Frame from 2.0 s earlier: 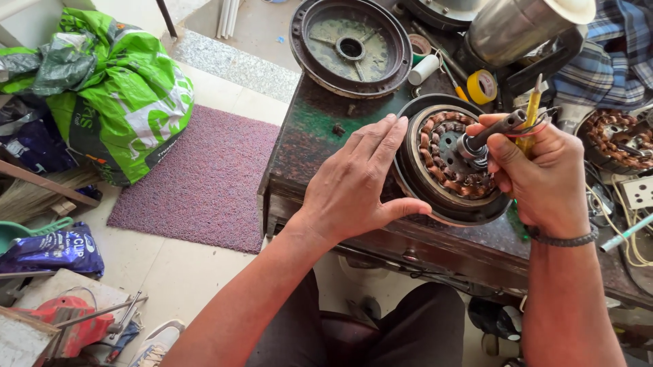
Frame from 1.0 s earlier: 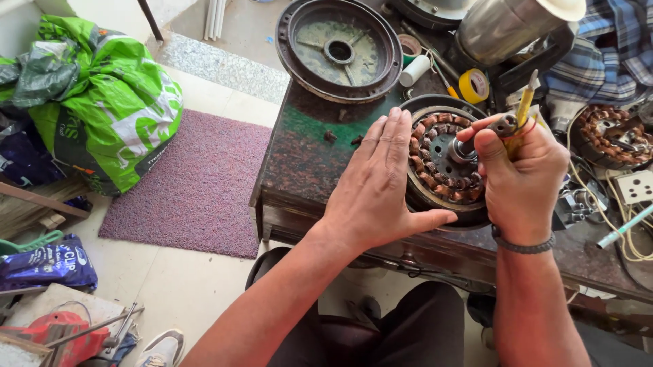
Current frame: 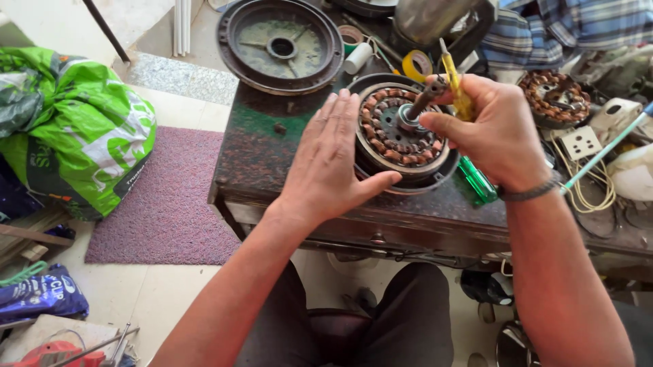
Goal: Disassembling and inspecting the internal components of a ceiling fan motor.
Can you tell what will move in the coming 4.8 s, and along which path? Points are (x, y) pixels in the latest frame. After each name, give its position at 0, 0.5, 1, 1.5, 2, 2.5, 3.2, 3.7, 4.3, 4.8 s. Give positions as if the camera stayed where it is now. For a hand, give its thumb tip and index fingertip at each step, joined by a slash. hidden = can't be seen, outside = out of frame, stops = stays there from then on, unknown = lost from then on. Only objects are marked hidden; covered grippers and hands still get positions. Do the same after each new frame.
yellow tester screwdriver: (456, 87) (482, 143) (468, 191) (456, 203) (465, 206) (469, 201) stops
left hand: (395, 176)/(351, 90) (428, 109)/(413, 94) (406, 103)/(408, 87) (399, 106)/(409, 87) (399, 127)/(402, 80) (360, 123)/(375, 91) (404, 153)/(407, 143) (408, 148)/(404, 144) (404, 152)/(406, 144) (398, 154)/(412, 144)
right hand: (426, 114)/(432, 98) (462, 151)/(465, 131) (449, 188)/(446, 162) (436, 209)/(430, 178) (443, 207)/(442, 182) (444, 200)/(446, 178) stops

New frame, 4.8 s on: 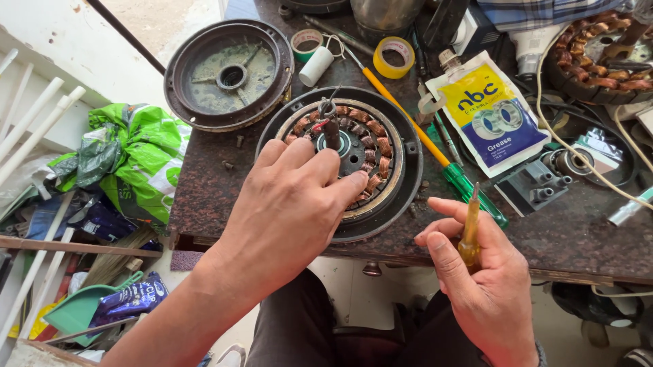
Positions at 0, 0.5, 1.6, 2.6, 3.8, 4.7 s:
yellow tester screwdriver: (469, 232) (468, 233) (477, 229) (485, 220) (427, 176) (479, 196)
left hand: (338, 195)/(361, 176) (348, 196)/(358, 174) (341, 150)/(335, 129) (322, 141)/(329, 106) (275, 211)/(266, 190) (265, 210)/(261, 193)
right hand: (435, 236)/(437, 204) (434, 236)/(436, 204) (439, 229)/(441, 203) (446, 224)/(451, 199) (405, 184)/(412, 177) (479, 215)/(482, 159)

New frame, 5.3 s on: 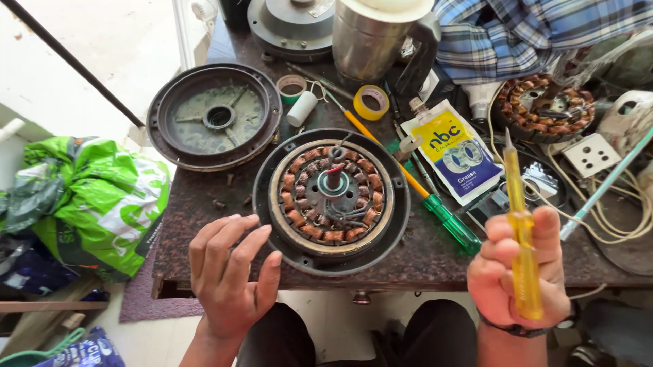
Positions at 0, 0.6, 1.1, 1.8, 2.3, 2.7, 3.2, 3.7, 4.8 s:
yellow tester screwdriver: (520, 229) (453, 207) (430, 198) (431, 197) (431, 203) (486, 185) (492, 174) (508, 184) (492, 193)
fan motor with copper stator and black housing: (332, 198) (332, 198) (342, 189) (342, 186) (344, 186) (349, 185) (346, 181) (347, 187) (337, 195)
left hand: (278, 247)/(265, 229) (297, 233)/(291, 209) (314, 229)/(330, 202) (319, 227)/(330, 201) (314, 222)/(328, 196) (343, 194)/(333, 139) (349, 165)/(340, 156) (355, 165)/(343, 157) (341, 199)/(341, 153)
right hand: (524, 280)/(545, 211) (428, 197)/(428, 182) (407, 202)/(413, 180) (407, 199)/(415, 188) (408, 205)/(416, 190) (517, 182)/(506, 187) (518, 168)/(504, 164) (493, 169)/(516, 165) (480, 182)/(507, 156)

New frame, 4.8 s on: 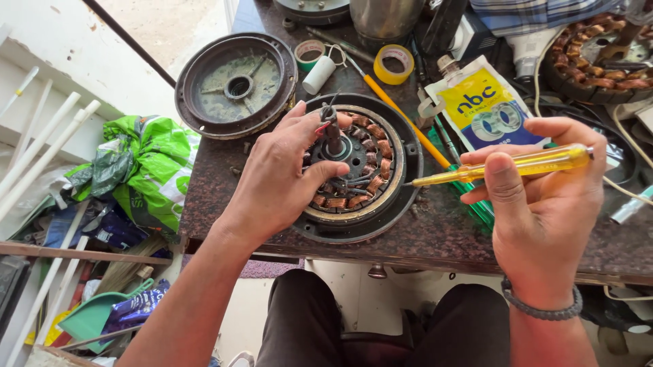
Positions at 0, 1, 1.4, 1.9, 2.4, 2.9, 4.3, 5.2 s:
yellow tester screwdriver: (510, 166) (500, 179) (484, 198) (476, 215) (509, 87) (432, 109) (356, 77) (362, 74)
fan motor with copper stator and black housing: (344, 166) (347, 164) (336, 174) (332, 176) (325, 181) (347, 167) (330, 177) (337, 177)
left hand: (346, 169)/(346, 120) (347, 138)/(342, 125) (307, 198)/(278, 131) (322, 232)/(271, 136) (243, 169)/(249, 126) (259, 172)/(261, 131) (340, 255)/(251, 151) (314, 219)/(288, 171)
right hand: (495, 153)/(534, 125) (488, 181)/(499, 167) (468, 200)/(466, 180) (469, 219)/(462, 195) (509, 133)/(498, 106) (416, 140)/(423, 124) (330, 107)/(337, 120) (331, 110)/(340, 133)

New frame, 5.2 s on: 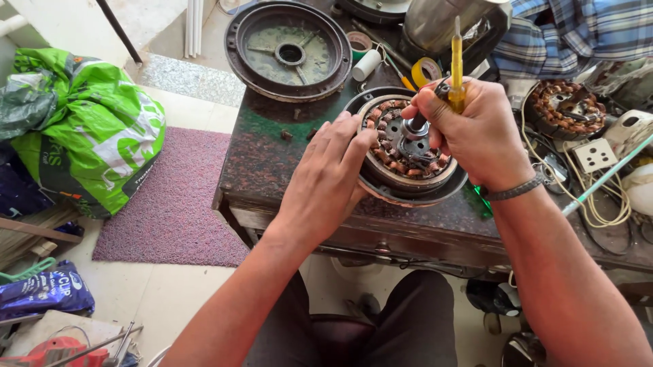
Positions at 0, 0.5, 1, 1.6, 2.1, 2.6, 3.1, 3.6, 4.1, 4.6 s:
yellow tester screwdriver: (457, 69) (463, 69) (462, 85) (468, 85) (453, 87) (442, 98) (452, 89) (451, 84) (460, 70) (451, 66)
fan motor with copper stator and black housing: (408, 145) (408, 157) (408, 158) (409, 153) (404, 148) (398, 147) (400, 144) (400, 140) (404, 135) (403, 130)
left hand: (367, 180)/(371, 132) (377, 201)/(358, 161) (374, 207)/(364, 176) (370, 193)/(364, 164) (341, 181)/(347, 136) (421, 211)/(357, 118) (415, 203)/(352, 116) (420, 201)/(353, 118) (419, 201)/(358, 121) (377, 150)/(331, 101)
right hand: (421, 91)/(415, 111) (430, 100)/(421, 104) (424, 115)/(420, 118) (428, 113)/(429, 109) (413, 113)/(418, 112) (410, 111)/(416, 114) (414, 101)/(416, 108) (417, 89)/(416, 99) (417, 89)/(418, 98) (418, 81)/(420, 95)

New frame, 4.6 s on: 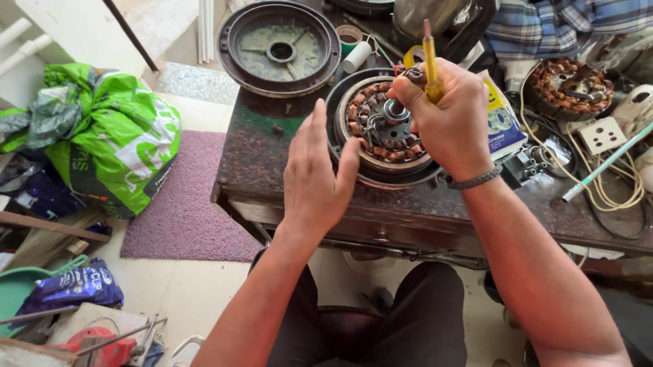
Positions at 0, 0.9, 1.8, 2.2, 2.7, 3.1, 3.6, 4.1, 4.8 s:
yellow tester screwdriver: (431, 64) (439, 65) (444, 92) (507, 128) (466, 129) (462, 130) (456, 131) (456, 131) (449, 130)
fan motor with copper stator and black housing: (388, 127) (389, 132) (393, 141) (409, 141) (408, 137) (409, 133) (413, 135) (408, 134) (402, 141)
left hand: (362, 148)/(319, 103) (333, 102)/(336, 86) (338, 99)/(345, 87) (408, 101)/(410, 50) (457, 49)/(447, 64) (450, 42)/(436, 73) (472, 61)/(447, 83) (456, 41)/(435, 78) (441, 36)/(418, 80)
right hand: (400, 80)/(403, 93) (403, 76)/(396, 91) (413, 115)/(408, 105) (476, 135)/(472, 118) (456, 134)/(454, 120) (457, 137)/(454, 110) (453, 138)/(452, 113) (454, 139)/(451, 114) (447, 142)/(444, 116)

